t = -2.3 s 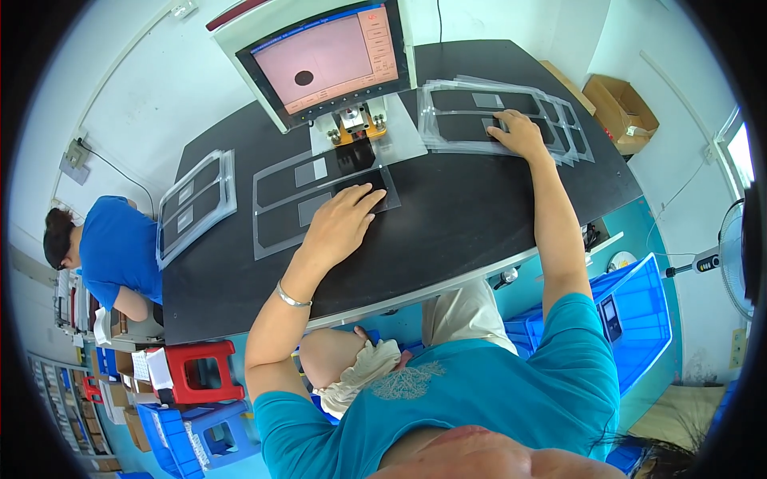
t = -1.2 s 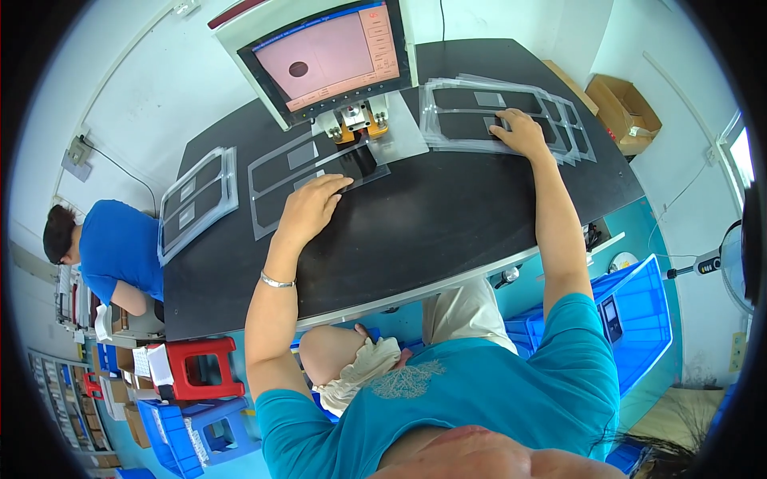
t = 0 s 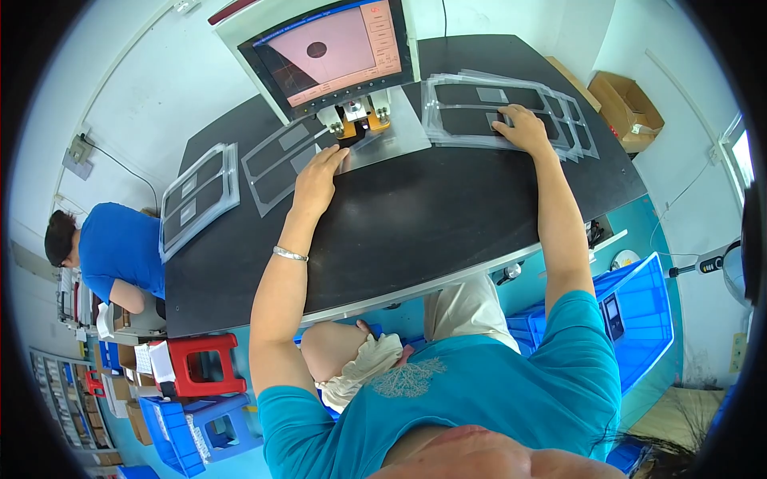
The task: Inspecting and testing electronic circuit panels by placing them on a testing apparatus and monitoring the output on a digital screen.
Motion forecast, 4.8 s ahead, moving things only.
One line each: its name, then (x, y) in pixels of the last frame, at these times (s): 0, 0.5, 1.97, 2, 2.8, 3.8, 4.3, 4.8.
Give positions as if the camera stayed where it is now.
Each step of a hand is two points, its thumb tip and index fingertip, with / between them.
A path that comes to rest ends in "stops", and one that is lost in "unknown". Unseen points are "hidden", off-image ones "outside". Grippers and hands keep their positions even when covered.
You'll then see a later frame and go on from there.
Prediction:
black printed film panel: (302, 157) (308, 158) (436, 140) (436, 137) (433, 131) (429, 114) (432, 112) (478, 108)
black printed film panel: (192, 199) (192, 199) (192, 197) (191, 198) (207, 187) (273, 186) (275, 185) (307, 189)
left hand: (324, 170)/(344, 149) (328, 173)/(347, 151) (217, 185)/(213, 188) (217, 185)/(214, 188) (238, 165)/(236, 156) (332, 181)/(337, 163) (336, 181)/(342, 164) (369, 200)/(377, 179)
right hand: (495, 124)/(501, 109) (468, 120)/(467, 111) (488, 125)/(484, 105) (488, 123)/(485, 103) (485, 122)/(485, 101) (478, 111)/(483, 91) (481, 111)/(488, 91) (528, 109)/(536, 86)

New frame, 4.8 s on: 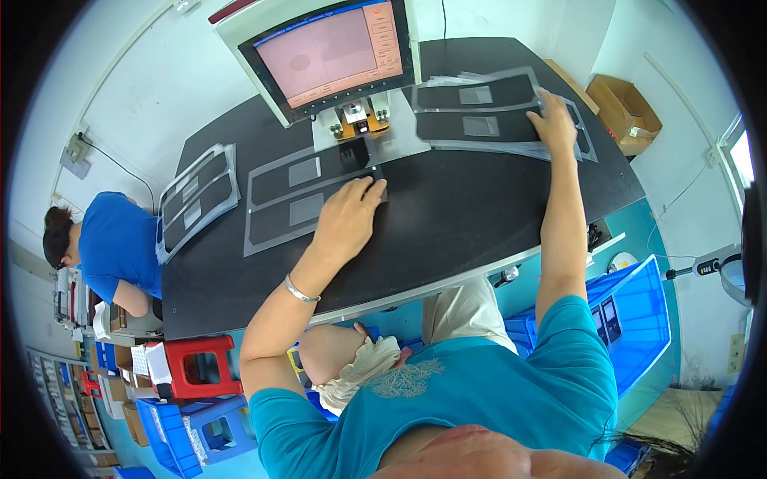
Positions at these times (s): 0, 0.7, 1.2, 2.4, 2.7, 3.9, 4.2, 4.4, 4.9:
black printed film panel: (479, 111) (495, 114) stops
black printed film panel: (309, 192) (319, 183) (313, 171) (301, 153) (302, 150) (432, 152) stops
left hand: (370, 202)/(378, 182) (385, 200)/(390, 177) (373, 185)/(379, 168) (334, 166)/(356, 144) (333, 165)/(354, 143) (238, 187)/(217, 179) (242, 186)/(219, 179) (233, 181)/(220, 180) (231, 169)/(228, 156)
right hand: (530, 114)/(538, 90) (490, 130)/(496, 114) (490, 130)/(495, 116) (491, 131)/(495, 117) (490, 126)/(491, 112) (488, 129)/(482, 109) stops

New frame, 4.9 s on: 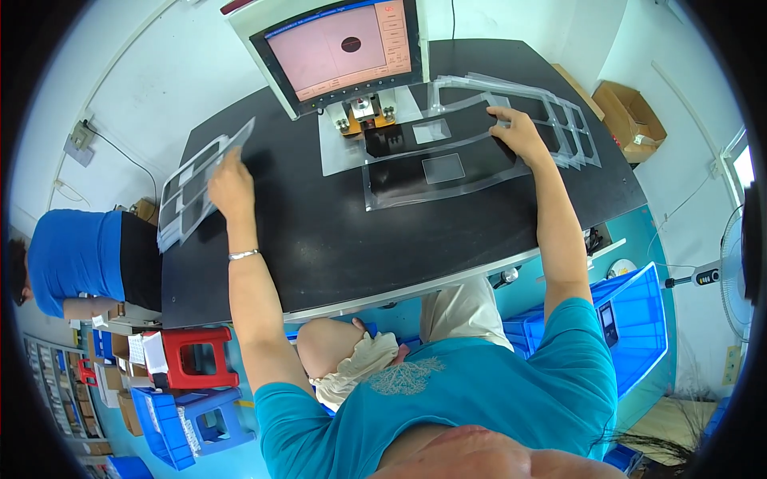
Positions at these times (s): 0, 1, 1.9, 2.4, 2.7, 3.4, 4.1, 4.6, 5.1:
black printed film panel: (440, 147) (438, 130) (438, 113) (483, 114) (484, 113) (497, 111) (516, 112) (541, 115) (547, 115)
black printed film panel: (209, 182) (275, 182) (276, 183) (321, 182) (325, 180) (320, 166) (317, 160) (308, 146) (305, 145)
stack of black film panels: (523, 123) (523, 123) (523, 123) (523, 123) (523, 123) (523, 123) (534, 122) (554, 124) (555, 122)
left hand: (235, 161)/(232, 147) (329, 173)/(337, 159) (334, 176)/(340, 162) (378, 196)/(390, 179) (382, 192)/(392, 175) (373, 183)/(379, 164) (365, 178)/(371, 158) (346, 158)/(358, 143) (350, 152)/(356, 142)
right hand: (493, 129)/(489, 109) (492, 120)/(495, 100) (487, 112)/(495, 93) (523, 113)/(533, 96) (483, 125)/(490, 109) (496, 121)/(505, 109) (509, 119)/(514, 104) (538, 117)/(544, 109) (509, 100)/(508, 96)

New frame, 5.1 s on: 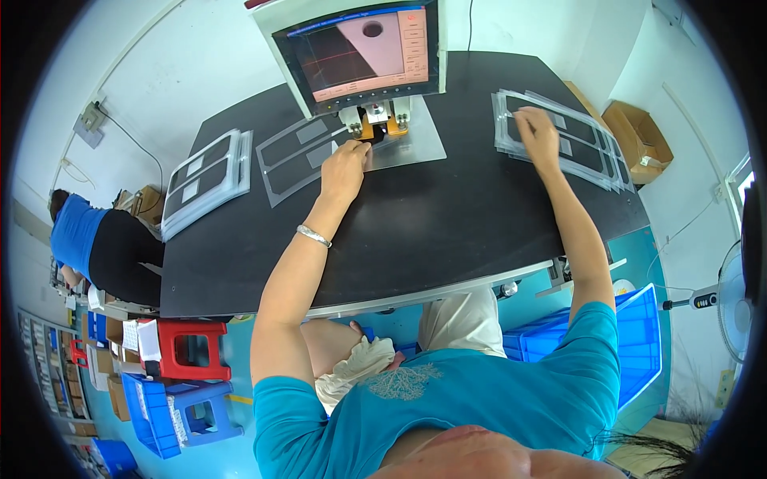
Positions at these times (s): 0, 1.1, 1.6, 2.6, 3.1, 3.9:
black printed film panel: (319, 146) (445, 164) (448, 164) (445, 148) (447, 138) (450, 130)
black printed film panel: (197, 178) (197, 178) (197, 178) (201, 178) (220, 169) (288, 176)
left hand: (360, 157)/(367, 146) (255, 150)/(242, 139) (235, 178)/(220, 172) (227, 172)/(209, 171) (240, 153)/(242, 145) (340, 174)/(344, 159)
right hand: (520, 115)/(520, 112) (498, 143)/(494, 124) (499, 145)/(496, 125) (496, 136)/(496, 116) (496, 132)/(500, 111) (499, 127)/(507, 107)

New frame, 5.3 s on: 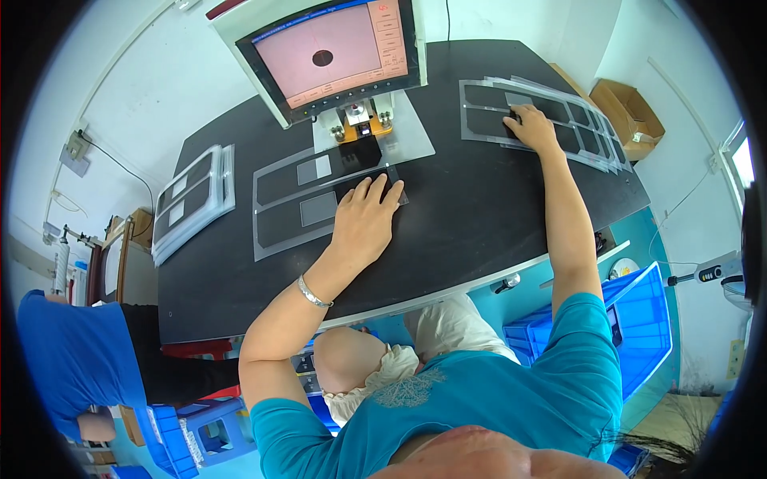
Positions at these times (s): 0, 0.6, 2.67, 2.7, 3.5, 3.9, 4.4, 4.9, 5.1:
black printed film panel: (320, 190) (311, 177) (302, 147) (300, 149) (436, 155) (442, 155) (443, 155) (438, 137) (438, 137)
left hand: (392, 204)/(397, 181) (371, 190)/(374, 167) (317, 171)/(331, 149) (318, 172)/(331, 150) (215, 192)/(195, 187) (210, 190)/(203, 200) (211, 195)/(207, 195) (214, 198)/(203, 194) (206, 196)/(202, 195)
right hand: (506, 118)/(514, 107) (508, 112)/(515, 103) (455, 119)/(450, 116) (448, 125)/(443, 122) (488, 133)/(483, 111) (493, 131)/(488, 110) (493, 132)/(487, 113) (492, 123)/(489, 104) (492, 122)/(490, 103)

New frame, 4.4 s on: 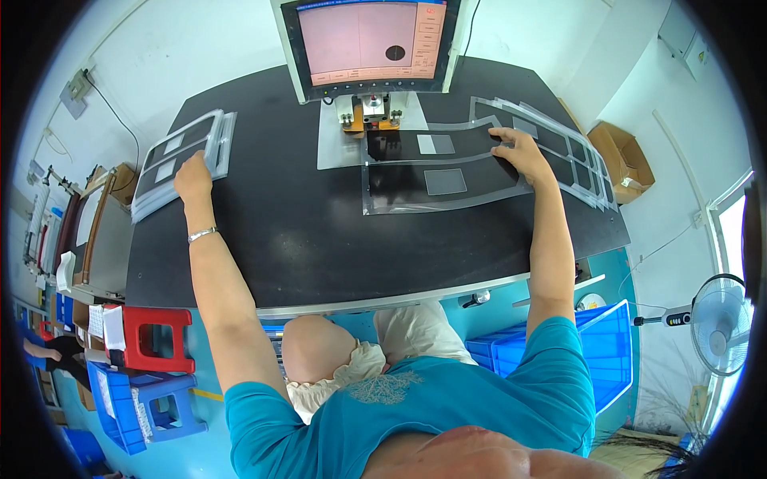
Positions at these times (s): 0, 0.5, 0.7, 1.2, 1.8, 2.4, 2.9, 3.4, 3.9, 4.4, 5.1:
black printed film panel: (441, 163) (439, 145) (439, 145) (443, 133) (443, 126) (442, 128) (508, 132) stops
black printed film panel: (173, 157) (175, 156) (175, 156) (183, 155) (185, 156) (184, 159) (275, 163) (267, 176) (313, 178) (322, 169) (323, 168)
left hand: (204, 160)/(199, 158) (206, 163)/(195, 157) (199, 159)/(195, 157) (203, 165)/(201, 160) (198, 152)/(195, 146) (208, 141)/(206, 133) (339, 183)/(352, 175) (325, 190)/(336, 177) (353, 209)/(390, 196) (359, 200)/(391, 192) (359, 209)/(376, 195)
right hand: (493, 151)/(490, 131) (493, 142)/(494, 124) (493, 141)/(495, 123) (495, 134)/(498, 115) (494, 132)/(499, 116) (490, 133)/(496, 116) (543, 140)/(560, 126) (499, 144)/(505, 132) stops

